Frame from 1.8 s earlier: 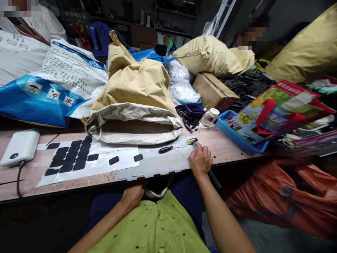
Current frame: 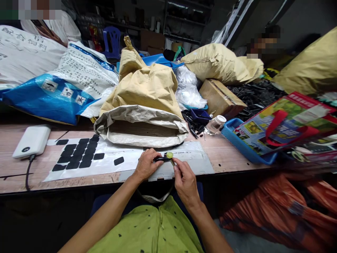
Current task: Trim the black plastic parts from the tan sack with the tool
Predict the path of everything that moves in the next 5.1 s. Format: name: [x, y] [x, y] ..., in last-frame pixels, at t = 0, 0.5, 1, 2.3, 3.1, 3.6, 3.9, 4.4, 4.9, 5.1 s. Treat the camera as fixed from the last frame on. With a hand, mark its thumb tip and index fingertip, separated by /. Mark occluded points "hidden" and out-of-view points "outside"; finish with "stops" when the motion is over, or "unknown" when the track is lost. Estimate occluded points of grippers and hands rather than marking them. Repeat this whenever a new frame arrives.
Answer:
small mallet with yellow-green head: [175, 167] [176, 166] [204, 161] [210, 167] [209, 165] [207, 163] [208, 162] [208, 163] [175, 161] [172, 164]
black plastic part: [162, 159] [163, 159] [163, 159] [170, 191] hidden hidden hidden hidden hidden hidden
black plastic part: hidden hidden hidden hidden [180, 144] [178, 156] [166, 158] [161, 159] stops
left hand: [162, 161]/[162, 158] [162, 161]/[162, 158] [161, 161]/[162, 158] [165, 195]/[165, 195] [181, 149]/[178, 146] [177, 158]/[175, 157] [165, 159]/[166, 157] [163, 160]/[162, 157] stops
right hand: [177, 167]/[173, 158] [177, 167]/[172, 158] [202, 158]/[200, 152] [204, 156]/[203, 150] [204, 156]/[205, 150] [205, 155]/[205, 150] [205, 155]/[205, 149] [205, 156]/[204, 150] [178, 161]/[172, 154] [175, 164]/[169, 156]

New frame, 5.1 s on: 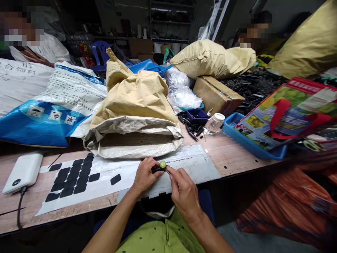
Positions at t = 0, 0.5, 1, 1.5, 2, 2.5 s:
small mallet with yellow-green head: [171, 176] [179, 174] [207, 159] stops
black plastic part: [158, 169] [160, 169] [160, 169] [175, 199] hidden hidden
left hand: [162, 170]/[160, 168] [162, 170]/[161, 168] [162, 170]/[161, 168] [172, 200]/[173, 198] [158, 201]/[160, 191] [156, 164]/[158, 155]
right hand: [174, 176]/[167, 167] [183, 172]/[176, 164] [200, 150]/[198, 145] stops

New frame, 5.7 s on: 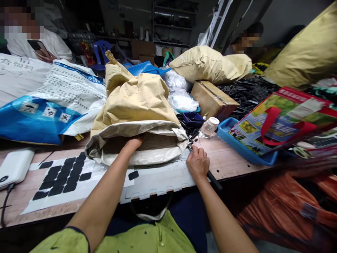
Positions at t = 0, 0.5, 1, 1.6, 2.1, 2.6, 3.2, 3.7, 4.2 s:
small mallet with yellow-green head: [201, 163] [201, 165] [176, 176] [162, 179] [162, 180] [161, 180] [164, 181] [198, 173] [200, 172]
black plastic part: hidden [151, 174] [150, 172] [150, 172] [149, 172] [149, 172] [149, 172] [150, 171] [150, 227]
left hand: [145, 137]/[144, 135] [151, 176]/[153, 170] [151, 175]/[153, 170] [151, 175]/[154, 169] [151, 175]/[153, 170] [150, 175]/[152, 170] [150, 175]/[153, 169] [151, 174]/[153, 170] [150, 230]/[153, 225]
right hand: [192, 153]/[192, 148] [192, 153]/[191, 148] [175, 175]/[172, 165] [162, 179]/[157, 169] [162, 179]/[156, 170] [161, 180]/[155, 171] [165, 180]/[159, 171] [195, 168]/[192, 161] [194, 162]/[192, 157]

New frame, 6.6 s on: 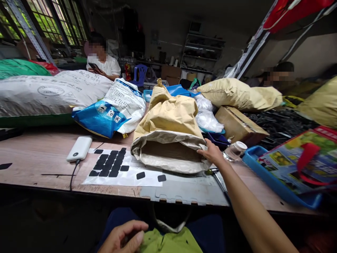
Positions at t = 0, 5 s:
right hand: [198, 149]/[203, 139] [176, 92]/[177, 95]

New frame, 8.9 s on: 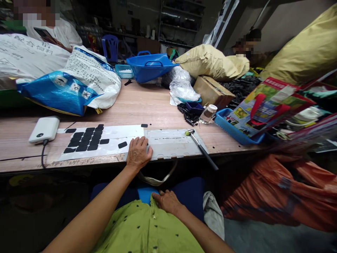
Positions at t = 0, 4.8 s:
off-white cloth bag of black parts: [158, 180] [149, 218]
left hand: [149, 147]/[148, 140] [107, 232]/[108, 232]
right hand: [158, 204]/[153, 196] [173, 201]/[176, 195]

